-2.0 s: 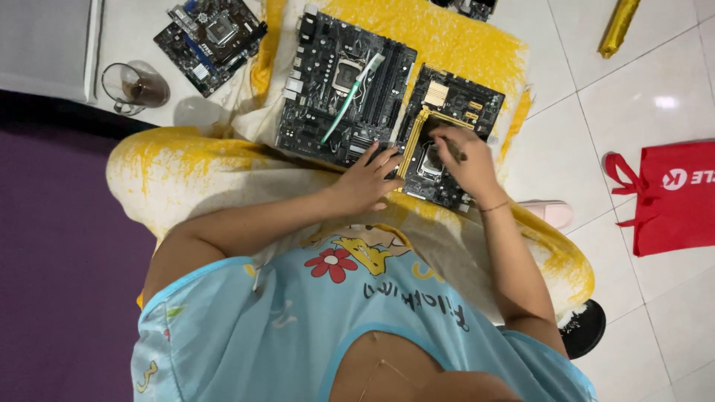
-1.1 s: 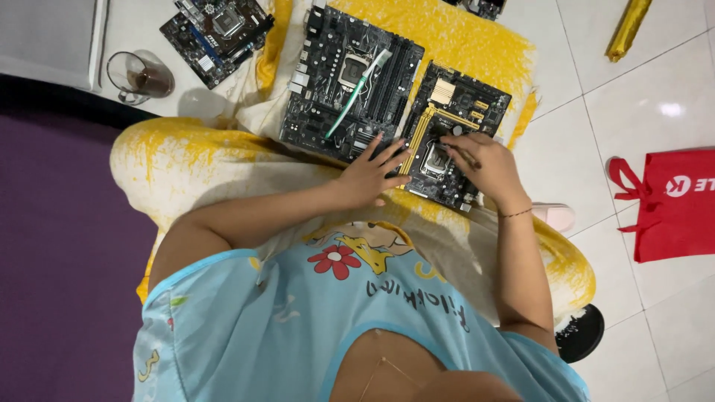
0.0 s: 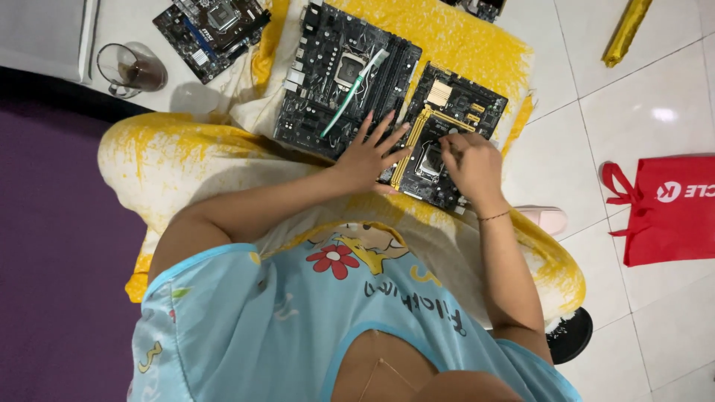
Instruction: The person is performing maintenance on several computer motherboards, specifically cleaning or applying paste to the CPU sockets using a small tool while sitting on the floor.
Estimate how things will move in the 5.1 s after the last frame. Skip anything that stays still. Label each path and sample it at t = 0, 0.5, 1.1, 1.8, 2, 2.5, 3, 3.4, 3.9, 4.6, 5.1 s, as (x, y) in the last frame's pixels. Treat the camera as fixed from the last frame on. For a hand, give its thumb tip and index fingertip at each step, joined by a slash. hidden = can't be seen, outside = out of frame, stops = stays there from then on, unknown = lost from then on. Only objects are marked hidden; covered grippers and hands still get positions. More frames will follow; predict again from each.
small wooden-handled brush: (454, 150) (469, 139) (459, 149) (459, 152) (463, 149) (471, 142) (458, 131) (454, 140) (441, 149) (448, 123) (446, 131)
right hand: (443, 147)/(445, 141) (461, 140)/(469, 153) (449, 152)/(455, 155) (455, 145)/(459, 149) (454, 145)/(455, 149) (460, 140)/(466, 138) (451, 123)/(454, 129) (448, 129)/(434, 136) (434, 137)/(422, 145) (432, 118)/(432, 126) (430, 125)/(430, 129)

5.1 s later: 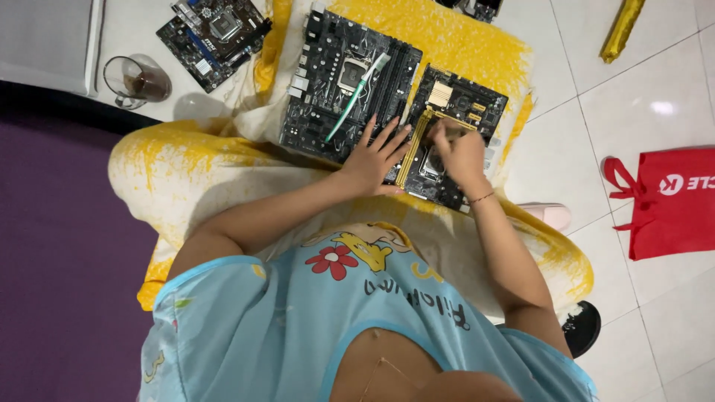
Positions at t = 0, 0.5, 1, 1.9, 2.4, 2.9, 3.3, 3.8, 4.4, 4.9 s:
small wooden-handled brush: (449, 132) (467, 121) (449, 135) (446, 136) (454, 132) (434, 147) (433, 146) (448, 136) (437, 144) (445, 135)
right hand: (433, 127)/(433, 131) (457, 114)/(447, 123) (438, 130)/(435, 130) (434, 133)/(436, 133) (444, 123)/(445, 128) (426, 136)/(426, 141) (425, 138)/(428, 140) (437, 130)/(437, 131) (433, 129)/(427, 139) (433, 129)/(430, 134)

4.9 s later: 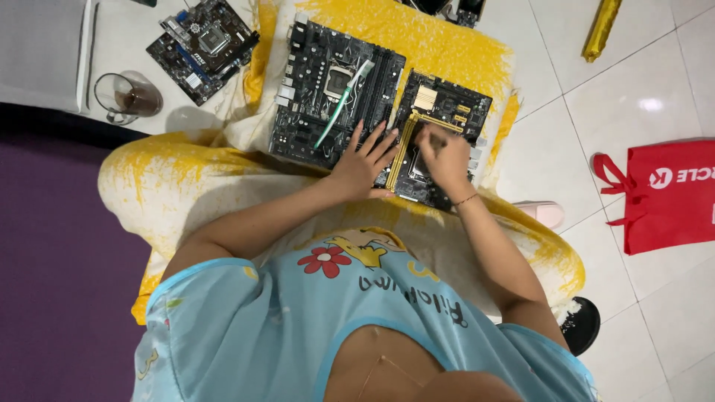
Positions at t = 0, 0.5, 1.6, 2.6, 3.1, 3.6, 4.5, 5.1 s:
small wooden-handled brush: (435, 140) (448, 126) (449, 100) (443, 101) (439, 105) (448, 103) (449, 110) (448, 115)
left hand: (394, 193)/(397, 147) (394, 193)/(397, 147) (398, 194)/(409, 154) stops
right hand: (422, 134)/(420, 139) (435, 120)/(440, 134) (447, 85)/(432, 101) (437, 94)/(425, 107) (438, 97)/(426, 108) (445, 94)/(433, 104) (445, 100)/(437, 111) (441, 108)/(445, 112)

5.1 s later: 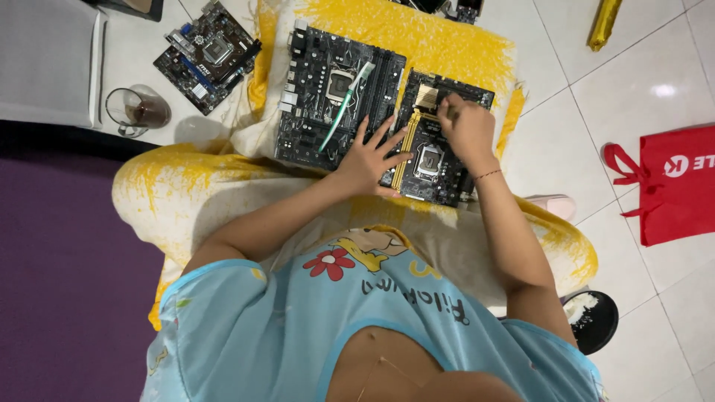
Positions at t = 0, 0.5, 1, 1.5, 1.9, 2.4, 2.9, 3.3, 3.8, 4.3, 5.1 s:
small wooden-handled brush: (450, 112) (460, 110) (471, 107) (461, 114) (472, 106) (458, 114) (462, 110) (460, 102) (473, 95) (463, 98) (465, 98)
right hand: (442, 105)/(447, 109) (454, 106)/(457, 107) (461, 103)/(468, 112) (453, 112)/(458, 115) (462, 97)/(461, 111) (450, 104)/(455, 110) (454, 101)/(456, 108) (442, 101)/(446, 103) (455, 90)/(467, 102) (443, 93)/(454, 110) (448, 93)/(451, 103)

